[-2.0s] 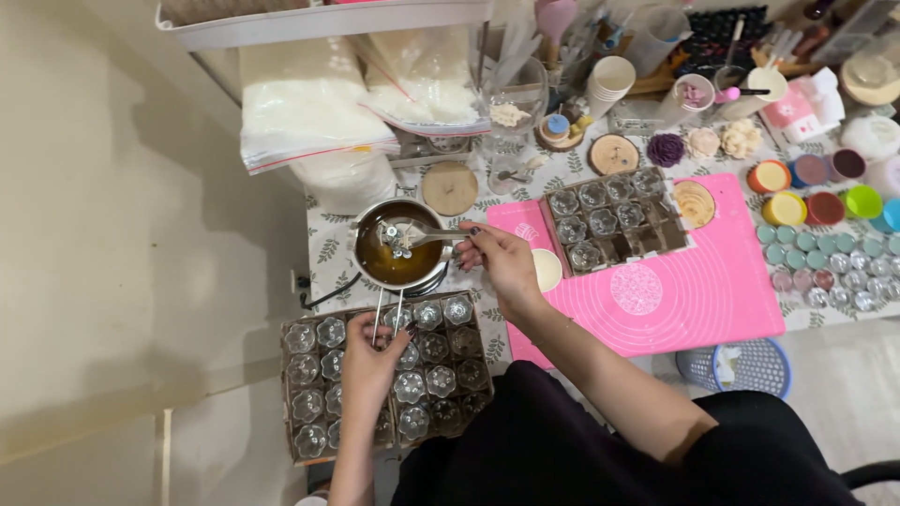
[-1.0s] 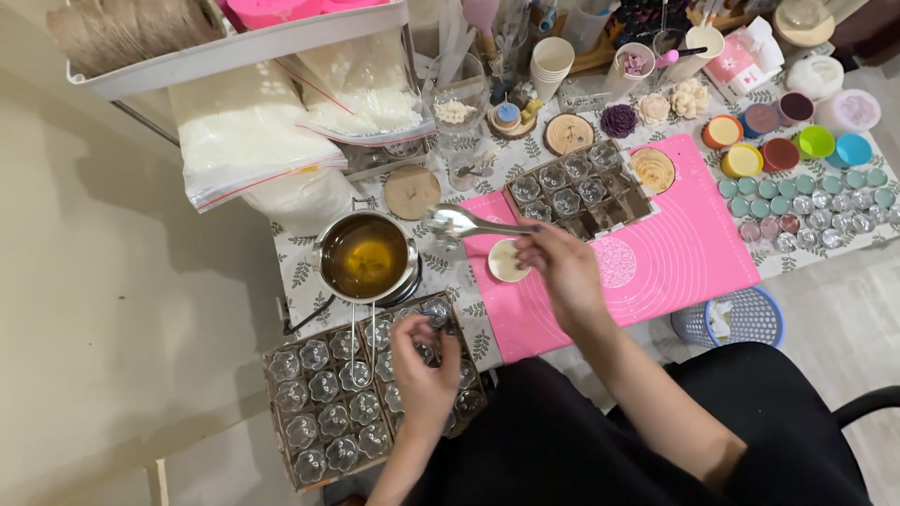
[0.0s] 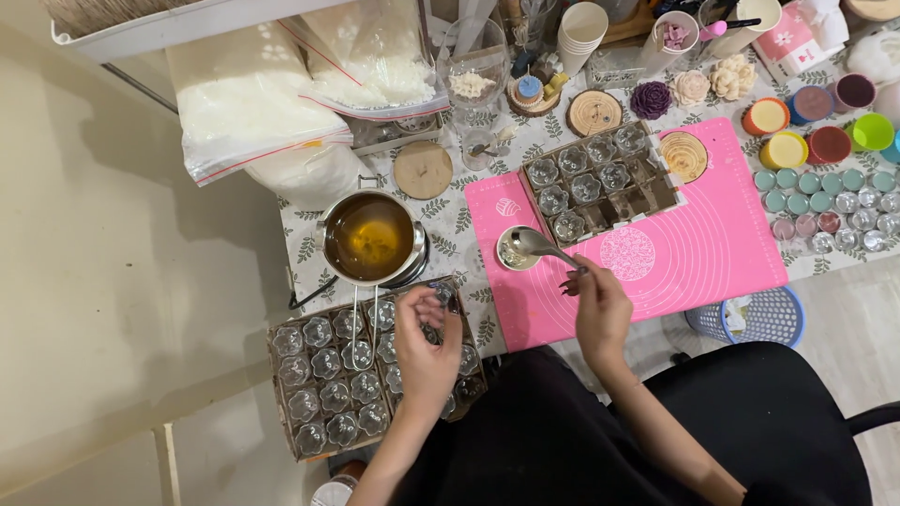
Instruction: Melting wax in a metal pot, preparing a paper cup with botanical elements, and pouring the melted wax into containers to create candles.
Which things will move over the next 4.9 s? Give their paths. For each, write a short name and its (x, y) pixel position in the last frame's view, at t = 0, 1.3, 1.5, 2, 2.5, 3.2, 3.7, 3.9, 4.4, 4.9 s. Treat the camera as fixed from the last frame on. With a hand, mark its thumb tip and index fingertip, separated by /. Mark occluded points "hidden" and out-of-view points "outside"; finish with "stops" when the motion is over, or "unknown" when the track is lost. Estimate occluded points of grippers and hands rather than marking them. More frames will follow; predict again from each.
metal spoon: (553, 252) (386, 256) (385, 262) (365, 266) (376, 248) (372, 290) (366, 299) stops
left hand: (452, 314)/(433, 293) (388, 342)/(351, 327) (390, 342)/(360, 329) (382, 341)/(369, 332) (380, 339)/(374, 332) stops
right hand: (582, 275)/(574, 259) (414, 264)/(396, 254) (418, 274)/(400, 261) (400, 281)/(381, 265) (403, 264)/(385, 248) (408, 308)/(387, 290) (401, 316)/(379, 299) stops

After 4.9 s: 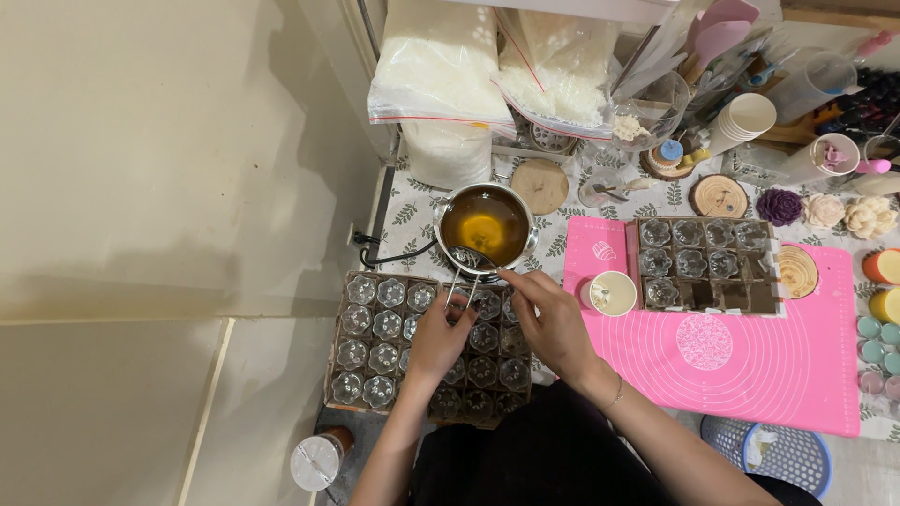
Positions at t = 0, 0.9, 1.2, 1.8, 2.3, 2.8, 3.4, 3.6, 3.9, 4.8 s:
metal spoon: (491, 267) (499, 258) (503, 257) (502, 256) (503, 257) (502, 257) (503, 258) (505, 259) (506, 259) (522, 258)
white paper cup: (612, 292) (612, 292) (612, 292) (612, 292) (612, 292) (612, 292) (612, 292) (612, 292) (612, 292) (637, 295)
metal melting pot with wire handle: (484, 229) (486, 229) (486, 227) (487, 226) (487, 226) (486, 226) (489, 224) (489, 225) (490, 227) (528, 240)
left hand: (473, 311)/(465, 305) (473, 310)/(466, 305) (473, 309)/(463, 303) (472, 310)/(463, 304) (471, 312)/(461, 304) (471, 311)/(461, 304) (471, 311)/(462, 304) (471, 312)/(462, 304) (463, 311)/(454, 299) (633, 332)/(600, 291)
right hand: (515, 295)/(503, 271) (528, 285)/(516, 263) (540, 273)/(526, 257) (547, 269)/(530, 256) (548, 270)/(531, 258) (547, 271)/(531, 259) (548, 272)/(531, 261) (549, 271)/(533, 259) (551, 271)/(535, 259) (565, 262)/(546, 255)

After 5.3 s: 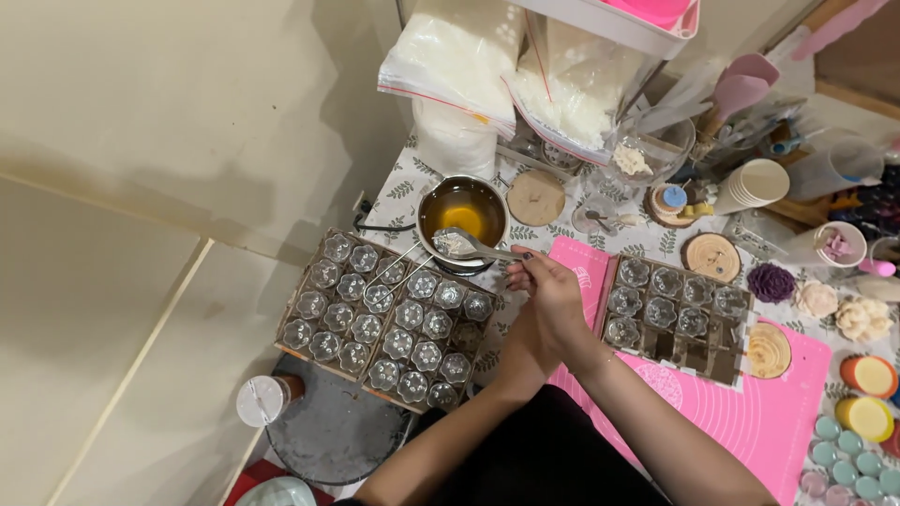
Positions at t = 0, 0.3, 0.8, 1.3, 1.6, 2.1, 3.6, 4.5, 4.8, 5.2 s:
metal spoon: (485, 252) (488, 247) (485, 267) (533, 272) (589, 276) (574, 253) (488, 244) stops
white paper cup: (506, 308) (461, 306) (448, 279) (478, 301) (516, 317) (540, 343) (558, 349) (439, 300) (435, 287) (434, 282)
left hand: (571, 325)/(556, 302) (495, 319)/(449, 298) (472, 289)/(430, 271) (497, 318)/(459, 280) (523, 337)/(502, 289) (550, 374)/(534, 316) (562, 379)/(548, 322) (457, 326)/(433, 285) (451, 310)/(425, 272) (452, 304)/(427, 269)
right hand: (529, 260)/(514, 249) (530, 256)/(515, 246) (533, 276)/(517, 262) (595, 286)/(574, 278) (643, 302)/(625, 289) (629, 283)/(612, 267) (520, 249)/(508, 237) stops

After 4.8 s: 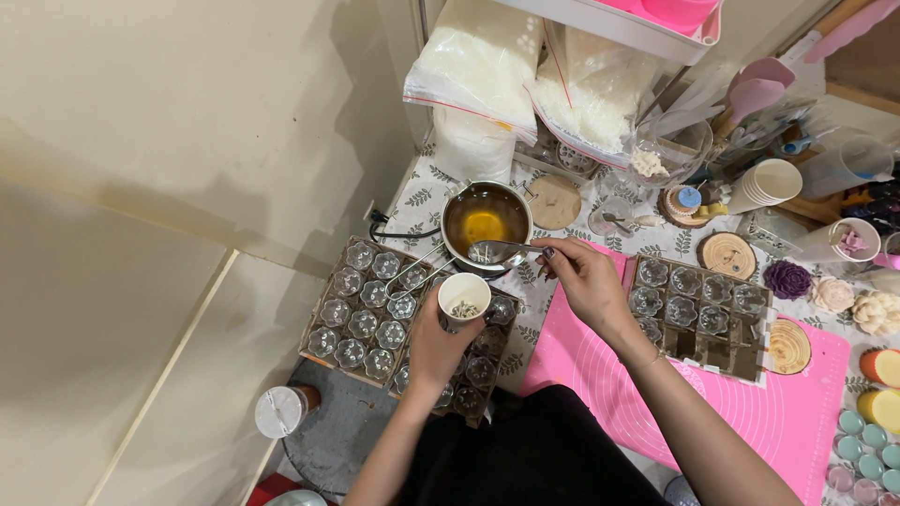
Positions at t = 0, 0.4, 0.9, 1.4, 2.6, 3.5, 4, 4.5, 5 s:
metal spoon: (516, 249) (516, 248) (516, 247) (516, 248) (507, 222) (506, 238) (513, 223) (505, 233) (501, 248)
right hand: (549, 254)/(536, 244) (550, 254)/(536, 245) (550, 255)/(535, 244) (549, 256)/(535, 246) (534, 239)/(520, 220) (538, 252)/(525, 236) (543, 242)/(530, 223) (536, 250)/(525, 234) (530, 265)/(517, 246)

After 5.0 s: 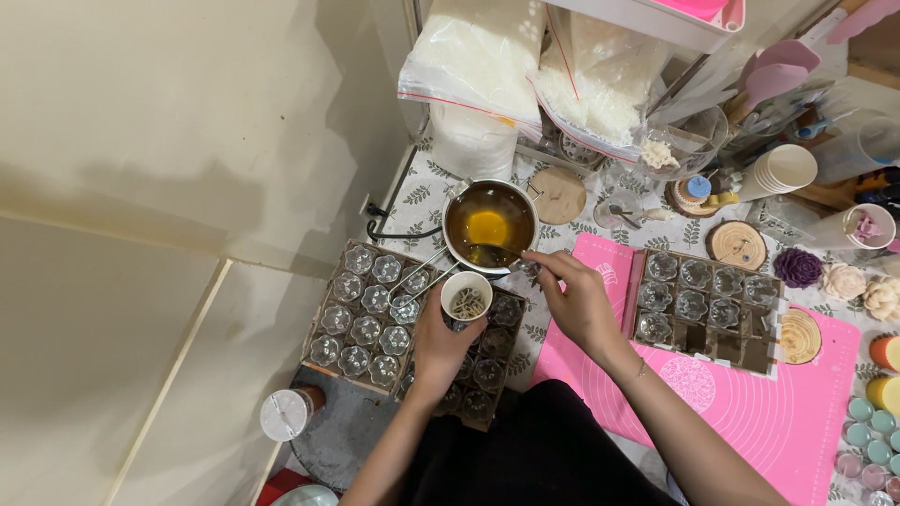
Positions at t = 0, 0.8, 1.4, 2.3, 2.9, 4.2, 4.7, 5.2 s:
metal spoon: (509, 256) (505, 260) (508, 265) (510, 265) (509, 265) (511, 293) (550, 274) (563, 274)
white paper cup: (465, 297) (464, 298) (467, 305) (469, 304) (470, 302) (471, 296) (427, 325) (377, 345)
left hand: (484, 319)/(452, 279) (483, 319)/(454, 284) (485, 327)/(456, 292) (487, 327)/(457, 290) (487, 324)/(458, 288) (492, 317)/(465, 285) (456, 350)/(416, 309) (403, 358)/(345, 327)
right hand: (540, 273)/(526, 253) (539, 282)/(525, 262) (544, 287)/(530, 265) (543, 285)/(529, 264) (542, 283)/(528, 263) (554, 324)/(537, 299) (608, 300)/(591, 282) (621, 297)/(603, 281)

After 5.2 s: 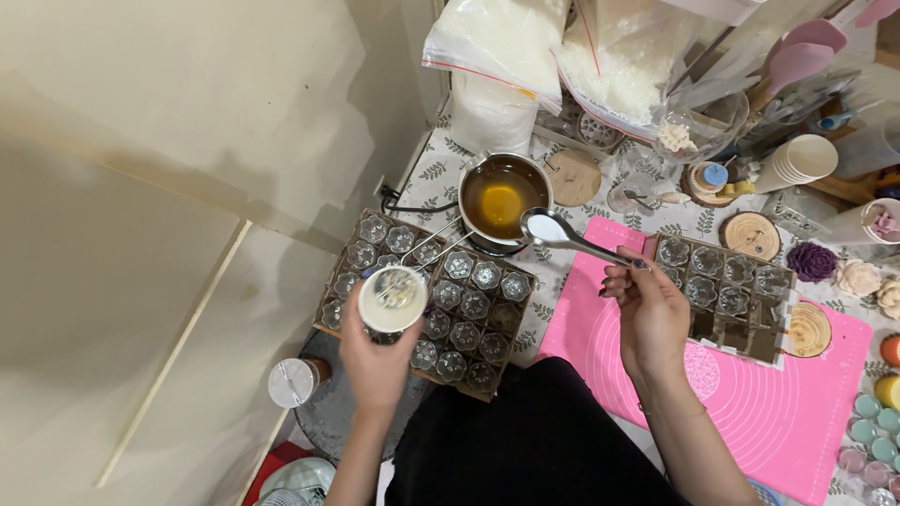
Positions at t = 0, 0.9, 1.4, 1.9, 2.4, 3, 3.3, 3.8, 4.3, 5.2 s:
metal spoon: (579, 245) (466, 229) (469, 215) (471, 216) (474, 215) (500, 189) (485, 197) (481, 206) (495, 202) (494, 209)
white paper cup: (392, 301) (452, 209) (461, 183) (464, 185) (466, 184) (476, 177) (475, 175) (471, 185) (479, 175) (481, 176)
left hand: (416, 315)/(363, 280) (451, 237)/(448, 175) (449, 215)/(471, 152) (448, 210)/(477, 154) (450, 212)/(481, 155) (462, 211)/(476, 142) (465, 212)/(476, 143) (465, 213)/(474, 153) (469, 201)/(487, 148) (463, 195)/(487, 152)
right hand: (638, 268)/(620, 252) (480, 286)/(476, 248) (476, 266)/(476, 232) (477, 262)/(476, 231) (476, 263)/(476, 230) (509, 256)/(516, 220) (492, 264)/(494, 222) (498, 245)/(494, 217) (515, 235)/(505, 211) (505, 239)/(496, 215)

